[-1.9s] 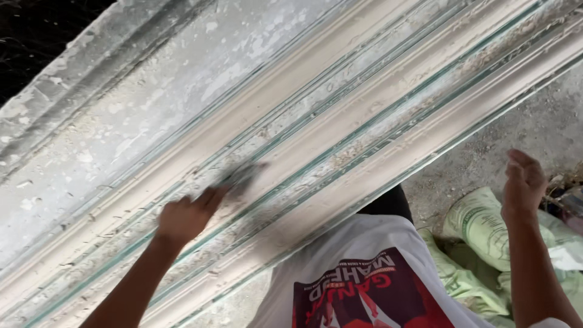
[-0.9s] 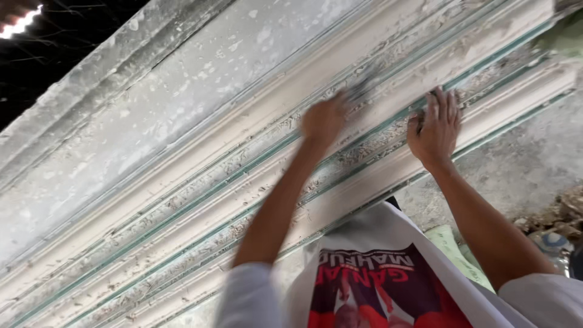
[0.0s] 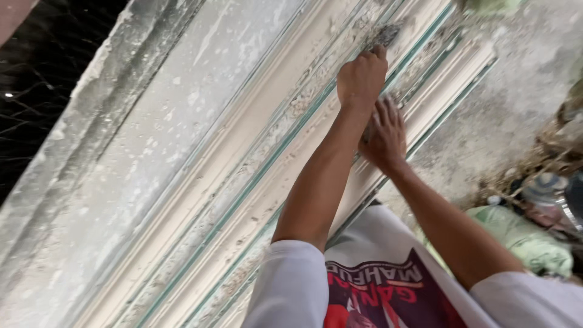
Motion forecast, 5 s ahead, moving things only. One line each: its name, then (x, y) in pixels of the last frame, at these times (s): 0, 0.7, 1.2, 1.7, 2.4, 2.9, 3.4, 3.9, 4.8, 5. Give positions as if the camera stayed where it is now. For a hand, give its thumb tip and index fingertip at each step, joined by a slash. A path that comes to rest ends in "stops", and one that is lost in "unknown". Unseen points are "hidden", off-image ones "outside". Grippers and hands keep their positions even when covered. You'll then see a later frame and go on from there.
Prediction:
metal putty knife with purple handle: (380, 43) (396, 17) (380, 37) (383, 8) outside outside outside outside outside outside
left hand: (374, 66)/(370, 58) (389, 41)/(387, 41) (373, 51)/(379, 33) (388, 16)/(377, 8) (298, 326)/(283, 327) outside outside outside outside outside
right hand: (361, 128)/(369, 101) (356, 131)/(369, 104) (350, 136)/(363, 107) (346, 138)/(361, 107) (352, 134)/(362, 102) (319, 180)/(312, 173) (157, 323)/(153, 319) outside outside outside

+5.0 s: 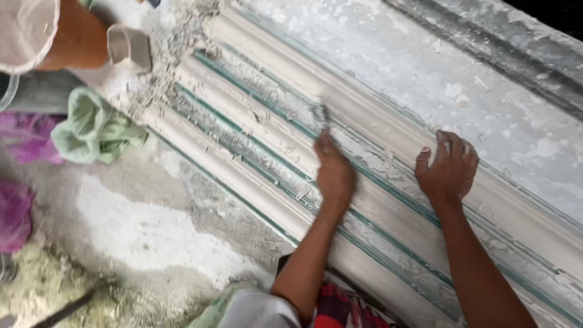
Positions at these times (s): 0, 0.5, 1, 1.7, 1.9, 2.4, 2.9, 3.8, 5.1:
metal putty knife with purple handle: (323, 128) (250, 75) (220, 68) (294, 109) (393, 178) (342, 143) outside outside outside
left hand: (320, 139)/(314, 134) (266, 100)/(254, 90) (230, 89)/(219, 74) (270, 115)/(283, 116) (364, 186)/(376, 186) (323, 152)/(337, 151) (561, 321)/(569, 317) outside outside
right hand: (429, 152)/(440, 136) (429, 155)/(440, 138) (431, 156)/(440, 141) (390, 298)/(402, 290) (387, 299)/(400, 292) outside outside outside outside

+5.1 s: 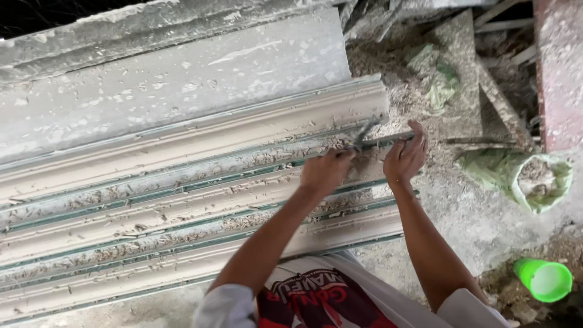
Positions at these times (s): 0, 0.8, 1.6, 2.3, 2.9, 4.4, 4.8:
metal putty knife with purple handle: (358, 139) (312, 165) (417, 142) (424, 133) (422, 103) (455, 80) (338, 146)
left hand: (343, 166)/(347, 157) (316, 174)/(313, 152) (335, 97)/(325, 77) (337, 97)/(324, 80) (334, 98)/(322, 78) (332, 98)/(321, 76) (332, 168)/(335, 156)
right hand: (406, 143)/(407, 124) (399, 137)/(395, 130) (426, 147)/(419, 137) (430, 151)/(422, 141) (431, 123)/(422, 112) (455, 102)/(455, 83) (327, 195)/(347, 147)

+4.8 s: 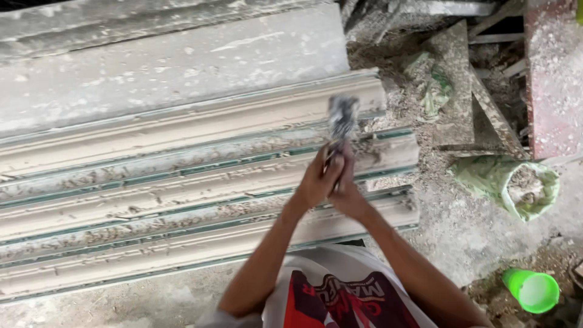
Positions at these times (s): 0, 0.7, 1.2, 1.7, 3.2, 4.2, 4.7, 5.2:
metal putty knife with purple handle: (339, 132) (197, 157) (243, 145) (203, 151) (224, 138) (296, 123) (341, 114) (110, 282)
left hand: (332, 153)/(335, 145) (173, 170)/(183, 158) (221, 154)/(234, 146) (182, 158)/(204, 150) (217, 153)/(218, 141) (375, 118)/(376, 113) (330, 131)/(334, 112) (119, 300)/(117, 288)
right hand: (326, 179)/(348, 133) (323, 145)/(325, 130) (322, 144)/(324, 134) (327, 148)/(327, 145) (321, 147)/(319, 141) (327, 151)/(329, 149) (318, 142)/(317, 141) (325, 144)/(318, 132)

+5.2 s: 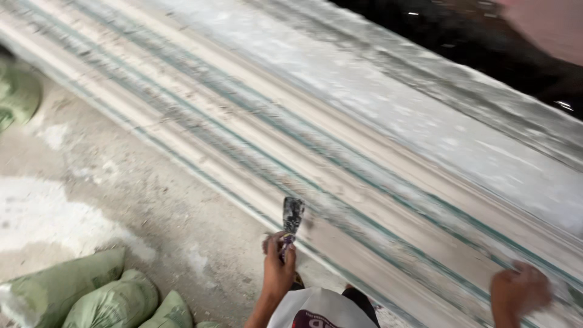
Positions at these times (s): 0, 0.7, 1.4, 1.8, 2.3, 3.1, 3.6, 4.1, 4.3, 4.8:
metal putty knife with purple handle: (291, 228) (111, 168) (41, 39) outside outside outside outside outside outside outside
left hand: (290, 248)/(287, 236) (109, 178)/(115, 177) (41, 36)/(48, 39) outside outside outside outside outside outside outside
right hand: (515, 274)/(513, 259) (260, 119)/(260, 123) (55, 37)/(67, 37) outside outside outside outside outside outside outside

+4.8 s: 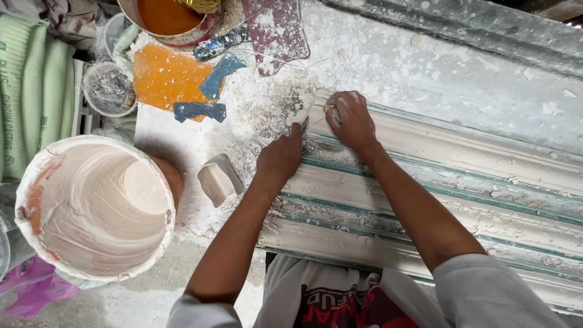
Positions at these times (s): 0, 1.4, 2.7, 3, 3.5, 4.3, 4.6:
metal putty knife with purple handle: (302, 129) (299, 135) (294, 128) (299, 122) (294, 118) (286, 112) (337, 91)
left hand: (295, 152)/(296, 132) (294, 154)/(295, 138) (292, 144)/(296, 126) (295, 138)/(301, 123) (310, 122)/(309, 117) (305, 113)/(305, 109) (339, 104)/(324, 86)
right hand: (326, 111)/(329, 108) (324, 110)/(333, 111) (333, 110)/(337, 115) (335, 113)/(340, 118) (336, 114)/(340, 115) (331, 116)/(336, 115) (388, 131)/(389, 107)

